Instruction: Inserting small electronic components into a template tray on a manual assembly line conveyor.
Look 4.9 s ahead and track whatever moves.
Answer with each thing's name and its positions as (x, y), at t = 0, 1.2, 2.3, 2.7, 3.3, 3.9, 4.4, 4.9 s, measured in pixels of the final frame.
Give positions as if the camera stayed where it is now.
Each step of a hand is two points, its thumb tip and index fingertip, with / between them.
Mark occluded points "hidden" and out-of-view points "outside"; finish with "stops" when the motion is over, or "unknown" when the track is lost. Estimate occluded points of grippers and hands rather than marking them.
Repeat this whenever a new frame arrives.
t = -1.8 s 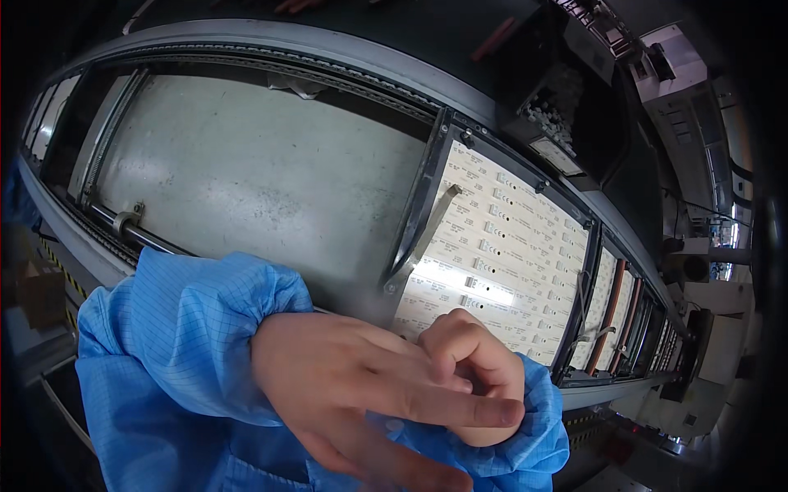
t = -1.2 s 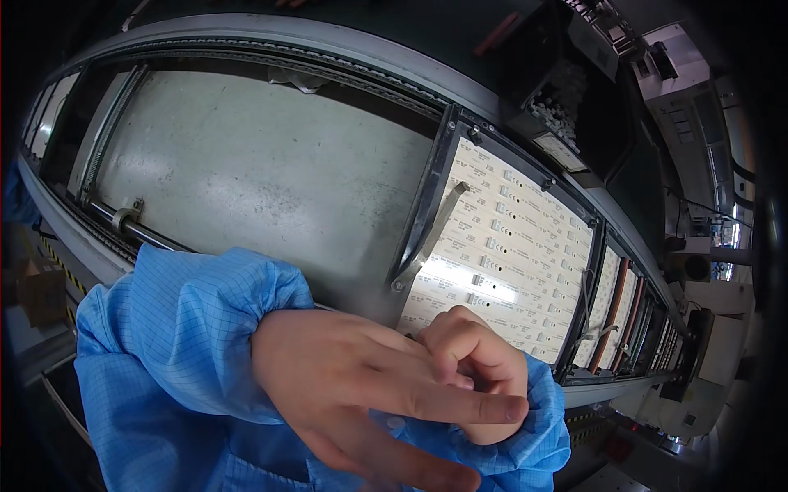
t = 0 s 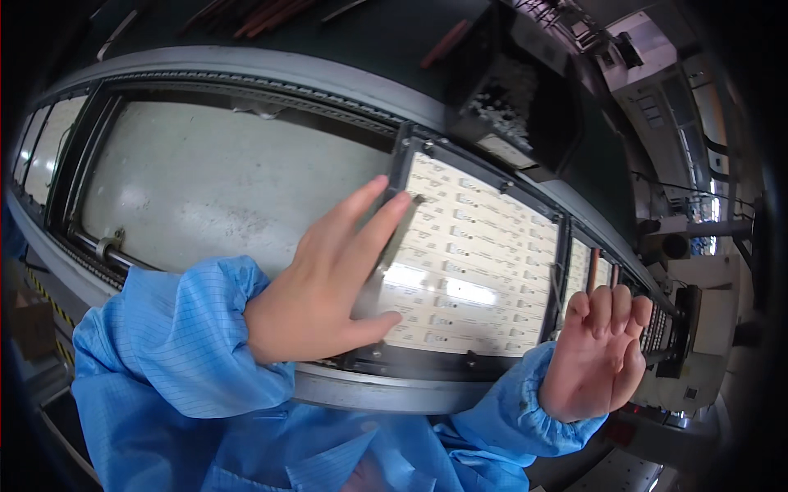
red hold-down bar: hidden hidden (420, 20) (552, 290) (566, 243) (555, 244) (550, 250) (549, 258)
left hand: (383, 316)/(407, 197) (418, 49)/(415, 23) (379, 2)/outside (504, 295)/(525, 283) (533, 261)/(543, 231) (509, 261)/(525, 240) (530, 266)/(553, 233) (541, 289)/(556, 233)
right hand: (641, 351)/(639, 321) (670, 288)/(671, 270) (656, 284)/(657, 268) (563, 304)/(583, 285) (556, 281)/(578, 246) (542, 272)/(557, 245) (548, 273)/(566, 250) (568, 235)/(575, 248)

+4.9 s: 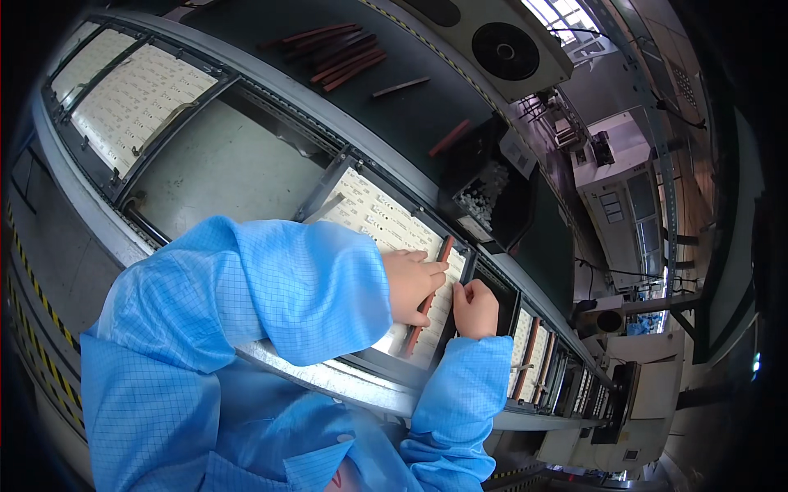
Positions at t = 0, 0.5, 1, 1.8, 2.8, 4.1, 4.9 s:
red hold-down bar: (430, 295) (432, 289) (447, 306) stops
red hold-down bar: hidden hidden (349, 69) (373, 159) (378, 269) (365, 268) (401, 297)
left hand: (420, 322)/(440, 274) (424, 320)/(449, 278) (321, 92)/(319, 86) (287, 170)/(297, 148) (347, 210)/(357, 210) (307, 185)/(306, 176) (323, 226)/(317, 223)
right hand: (455, 283)/(463, 298) (425, 308)/(435, 302) (444, 308)/(447, 301) (448, 310)/(461, 292) (372, 271)/(392, 240) (349, 276)/(394, 242) (454, 315)/(469, 313)

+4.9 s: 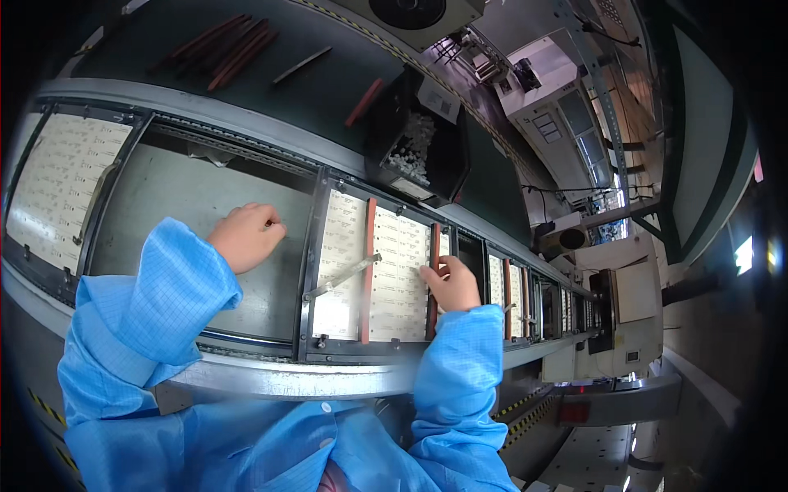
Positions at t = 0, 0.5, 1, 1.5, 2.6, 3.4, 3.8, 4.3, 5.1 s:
black-framed tray with cream circuit panel: (377, 273) (377, 273) (389, 273) (428, 283) (518, 304) (531, 303) (538, 309) (548, 313) (548, 313)
red hold-down bar: (435, 280) (435, 280) (427, 277) (474, 283) (540, 308) (548, 305) (554, 310) stops
red hold-down bar: (368, 269) (368, 269) (370, 263) (416, 273) (515, 302) (528, 302) (537, 308) (545, 311) (545, 311)
left hand: (276, 228)/(270, 226) (280, 236)/(272, 232) (265, 239)/(265, 226) (250, 241)/(255, 232) (227, 251)/(233, 241) (197, 265)/(209, 250) unknown
right hand: (425, 270)/(439, 263) (427, 275)/(437, 265) (298, 307)/(290, 251) (353, 322)/(377, 266) (490, 334)/(523, 320) (504, 334)/(532, 327) (517, 336)/(543, 332) (509, 313)/(515, 305) (221, 248)/(237, 234)

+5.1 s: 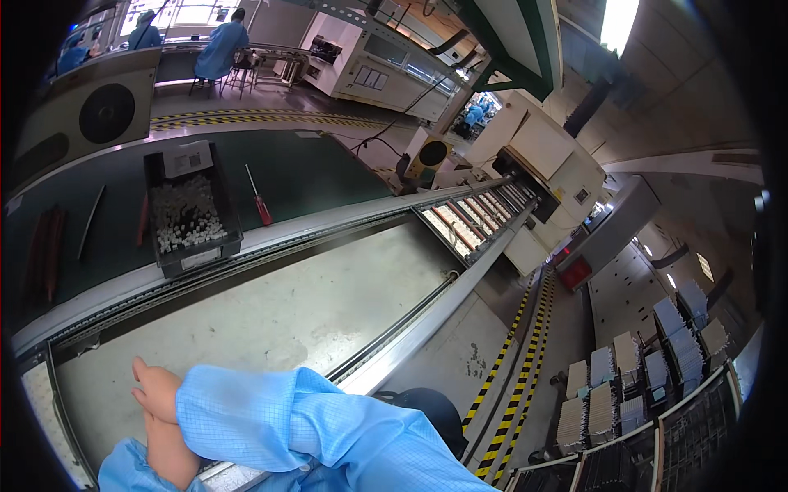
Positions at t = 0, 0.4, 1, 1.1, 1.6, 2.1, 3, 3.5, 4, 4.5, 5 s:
black-framed tray with cream circuit panel: hidden hidden hidden hidden hidden hidden hidden (69, 421) (200, 349) (183, 385) (180, 370)
left hand: (203, 422)/(189, 392) (206, 421)/(193, 391) (197, 421)/(171, 394) (180, 418)/(154, 395) (185, 405)/(173, 381) (191, 368)/(184, 365) unknown
right hand: (137, 390)/(138, 372) (143, 401)/(137, 369) (138, 406)/(128, 369) (136, 406)/(125, 369) (145, 388)/(136, 365) (185, 382)/(164, 349) (109, 422)/(89, 429) (145, 406)/(120, 414) (316, 310)/(288, 296) (238, 307)/(211, 302) (201, 221)/(210, 189)

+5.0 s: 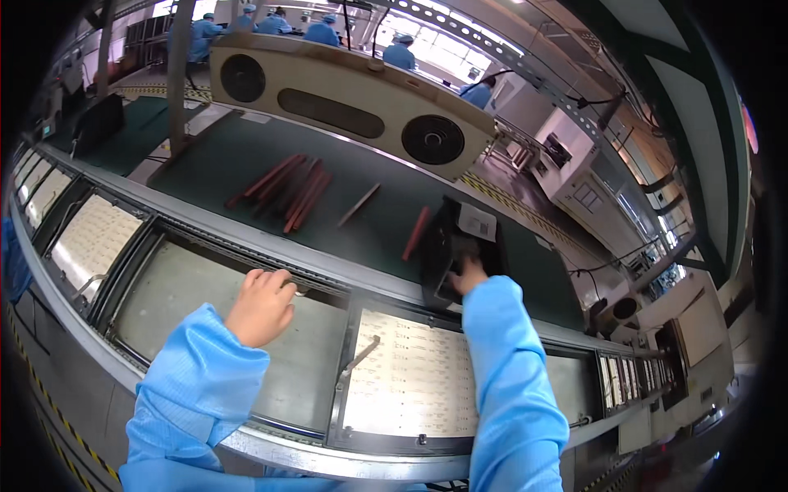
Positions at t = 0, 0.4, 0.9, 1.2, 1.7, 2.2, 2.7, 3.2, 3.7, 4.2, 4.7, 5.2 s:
handful of small white components: hidden hidden hidden (461, 272) (478, 323) (425, 378) (406, 374) stops
small white connector: hidden hidden hidden hidden hidden hidden (419, 355) (433, 336) (431, 329) (435, 322) (437, 320) hidden
small white connector: hidden hidden hidden hidden hidden hidden hidden hidden (386, 319) (367, 303) (370, 312) (370, 314)
left hand: (296, 307)/(302, 288) (292, 316)/(296, 298) (288, 318)/(291, 303) (286, 318)/(290, 305) (297, 327)/(302, 306) (352, 393)/(365, 345) (322, 378)/(345, 336) (369, 343)/(400, 320) (384, 323)/(388, 317) (368, 309)/(370, 305) stops
right hand: (453, 272)/(470, 252) (467, 250)/(465, 240) (458, 250)/(457, 240) (454, 259)/(455, 256) (464, 316)/(462, 312) (424, 388)/(423, 364) (434, 365)/(424, 354) (433, 342)/(431, 336) (435, 334)/(433, 326) (438, 346)/(437, 328) (438, 333)/(434, 326) (391, 343)/(388, 333)

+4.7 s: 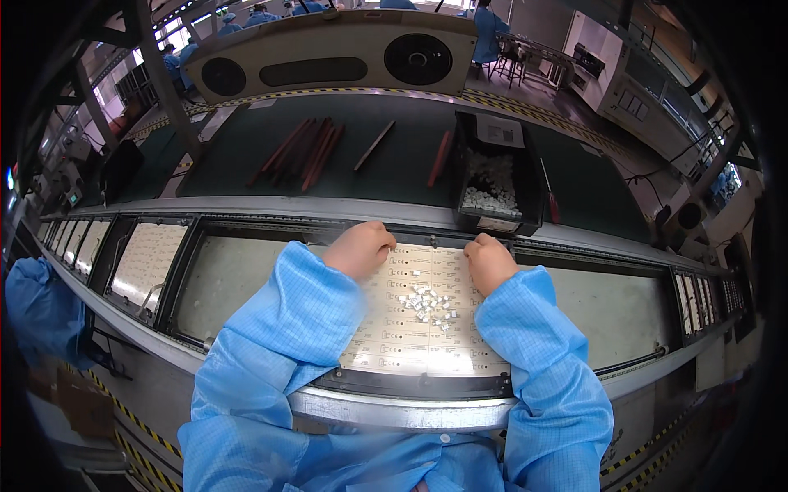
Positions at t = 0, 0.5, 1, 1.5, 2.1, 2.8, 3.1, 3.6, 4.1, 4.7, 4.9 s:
small white connector: hidden (412, 271) (481, 266) (484, 268) (485, 259) (482, 267) (485, 264) (483, 268) (491, 265) (498, 262) (491, 263)
small white connector: hidden hidden hidden hidden (417, 275) (410, 273) (406, 268) (398, 260) (403, 262) (408, 264) (414, 257)
left hand: (386, 249)/(391, 248) (390, 251)/(394, 247) (392, 251)/(395, 249) (389, 252)/(392, 247) (410, 279)/(418, 270) (410, 279)/(412, 273) (403, 272)/(408, 263) (395, 263)/(398, 258) (400, 264)/(402, 258) (406, 266)/(407, 260) (410, 263)/(409, 258)
right hand: (472, 259)/(467, 252) (418, 276)/(413, 267) (481, 275)/(478, 269) (487, 275)/(480, 268) (488, 265)/(489, 264) (484, 273)/(485, 268) (487, 273)/(486, 264) (485, 273)/(483, 267) (490, 273)/(491, 263) (497, 269)/(499, 260) (492, 270)/(491, 261)

